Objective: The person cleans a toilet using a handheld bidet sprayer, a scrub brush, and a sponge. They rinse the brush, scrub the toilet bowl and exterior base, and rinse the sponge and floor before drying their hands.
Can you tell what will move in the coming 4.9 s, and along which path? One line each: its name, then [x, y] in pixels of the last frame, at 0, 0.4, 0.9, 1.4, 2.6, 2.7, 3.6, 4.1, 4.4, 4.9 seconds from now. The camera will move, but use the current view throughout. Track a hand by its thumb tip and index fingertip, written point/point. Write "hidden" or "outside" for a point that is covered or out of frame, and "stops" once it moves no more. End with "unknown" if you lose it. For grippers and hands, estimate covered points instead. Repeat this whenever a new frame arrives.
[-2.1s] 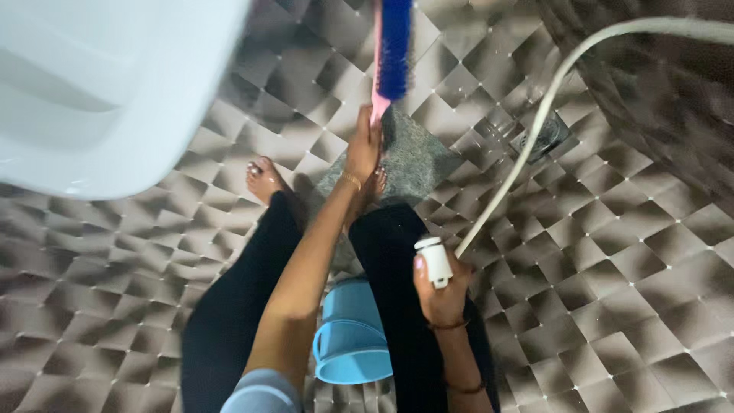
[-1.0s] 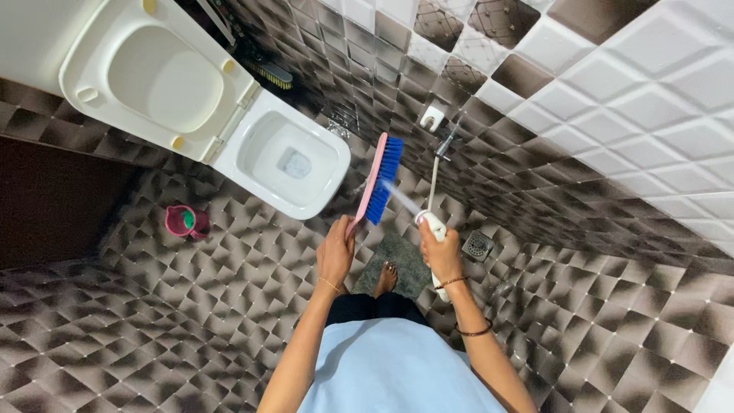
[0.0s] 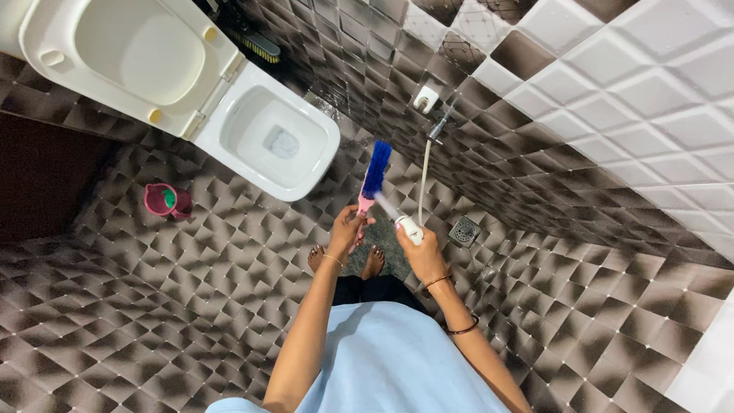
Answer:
pink scrub brush with blue bristles: [372, 182] [379, 181] [380, 179] [387, 179] [374, 171] [378, 173] [387, 178] [393, 175] [391, 174] [393, 169]
white handheld bidet sprayer: [414, 235] [436, 214] [435, 215] [441, 208] [419, 221] [426, 215] [463, 195] [458, 207] [433, 225] [455, 203]
right hand: [399, 227]/[402, 238] [421, 196]/[419, 214] [419, 197]/[418, 214] [427, 188]/[428, 210] [404, 213]/[404, 226] [411, 202]/[408, 217] [455, 168]/[455, 196] [447, 179]/[450, 205] [416, 206]/[424, 230] [445, 177]/[447, 204]

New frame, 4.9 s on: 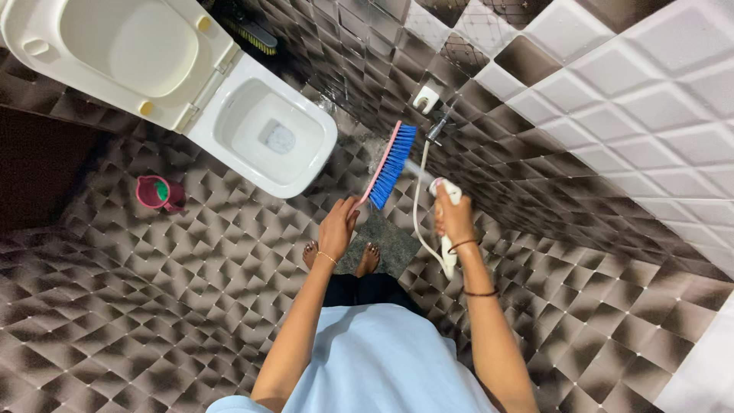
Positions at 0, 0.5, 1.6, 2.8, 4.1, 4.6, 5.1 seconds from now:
pink scrub brush with blue bristles: [387, 172] [387, 171] [378, 180] [367, 180] [361, 176] [293, 113] [238, 37]
white handheld bidet sprayer: [448, 210] [437, 211] [450, 195] [439, 192] [439, 188] [395, 182] [294, 107]
left hand: [358, 213]/[358, 200] [357, 210]/[362, 195] [360, 219]/[365, 205] [349, 222]/[357, 211] [345, 213]/[354, 203] [307, 157]/[298, 150] [294, 144]/[291, 119]
right hand: [439, 182]/[440, 211] [422, 189]/[426, 216] [443, 169]/[441, 194] [427, 163]/[434, 191] [434, 163]/[432, 183] [383, 167]/[384, 184] [278, 100]/[290, 109]

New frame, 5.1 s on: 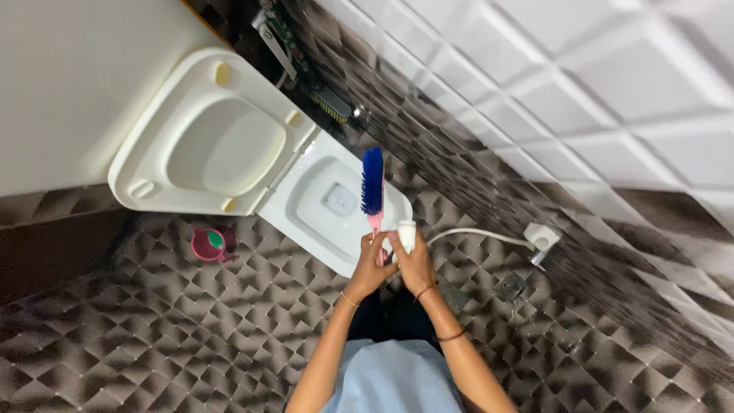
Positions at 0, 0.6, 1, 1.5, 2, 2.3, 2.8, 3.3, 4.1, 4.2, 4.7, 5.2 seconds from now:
pink scrub brush with blue bristles: [374, 196] [373, 158] [394, 155] [407, 169] [353, 112] [353, 112] hidden hidden hidden hidden hidden hidden
white handheld bidet sprayer: [405, 240] [391, 232] [410, 230] [398, 247] [396, 251] [381, 246] [371, 246] [374, 256] [373, 258] [371, 257] [367, 249] [375, 236]
left hand: [394, 267]/[390, 238] [389, 242]/[389, 221] [411, 242]/[409, 217] [402, 244]/[397, 232] [403, 247]/[399, 239] [395, 250]/[395, 246] [386, 260]/[388, 249] [375, 265]/[382, 262] [374, 265]/[379, 259] [372, 263]/[378, 258] [376, 257]/[367, 243] [379, 247]/[369, 231]
right hand: [391, 235]/[396, 235] [388, 197]/[381, 205] [401, 185]/[408, 172] [424, 187]/[417, 176] [388, 153]/[382, 148] [387, 182]/[383, 182] [366, 251]/[364, 224] [374, 197]/[361, 198] [361, 202]/[355, 196] [360, 204]/[355, 196] [361, 254]/[361, 251] [370, 242]/[367, 234]

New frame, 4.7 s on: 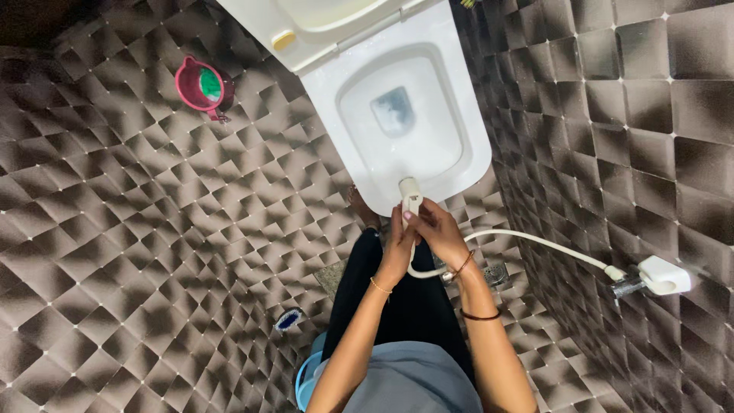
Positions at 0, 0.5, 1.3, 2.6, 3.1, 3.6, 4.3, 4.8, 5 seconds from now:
white handheld bidet sprayer: [411, 209] [433, 199] [432, 230] [432, 211] [435, 207] [446, 212] [449, 216] [441, 217] [450, 207]
left hand: [414, 222]/[406, 200] [431, 214]/[423, 188] [432, 241]/[429, 236] [430, 230]/[430, 219] [432, 226]/[431, 206] [442, 232]/[441, 214] [448, 237]/[447, 220] [439, 235]/[443, 228] [445, 227]/[446, 213]
right hand: [408, 215]/[405, 209] [429, 205]/[426, 192] [428, 227]/[429, 228] [430, 216]/[434, 211] [433, 212]/[437, 204] [443, 217]/[446, 213] [445, 221]/[447, 218] [437, 222]/[442, 219] [447, 211]/[451, 210]

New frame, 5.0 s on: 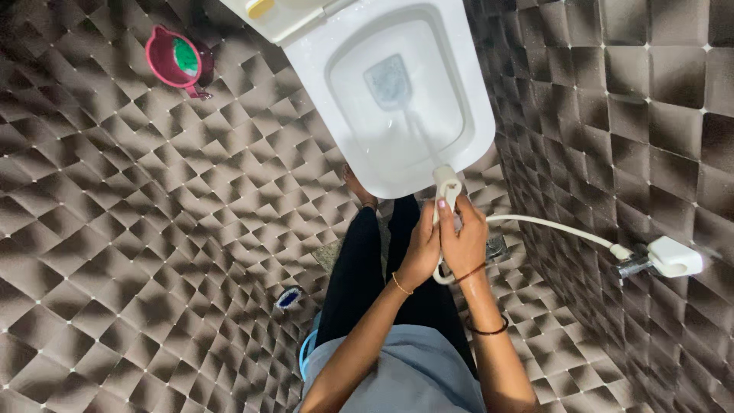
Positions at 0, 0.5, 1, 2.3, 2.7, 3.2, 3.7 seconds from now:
white handheld bidet sprayer: [446, 196] [425, 199] [428, 194] [530, 298] [729, 351] outside outside
left hand: [442, 217]/[443, 200] [427, 216]/[429, 207] [426, 213]/[424, 191] [508, 333]/[518, 288] [508, 391]/[524, 360] outside outside
right hand: [443, 201]/[448, 198] [422, 202]/[429, 196] [426, 200]/[434, 190] [516, 306]/[531, 288] [698, 337]/outside [690, 293]/[721, 295] [466, 190]/[435, 160]

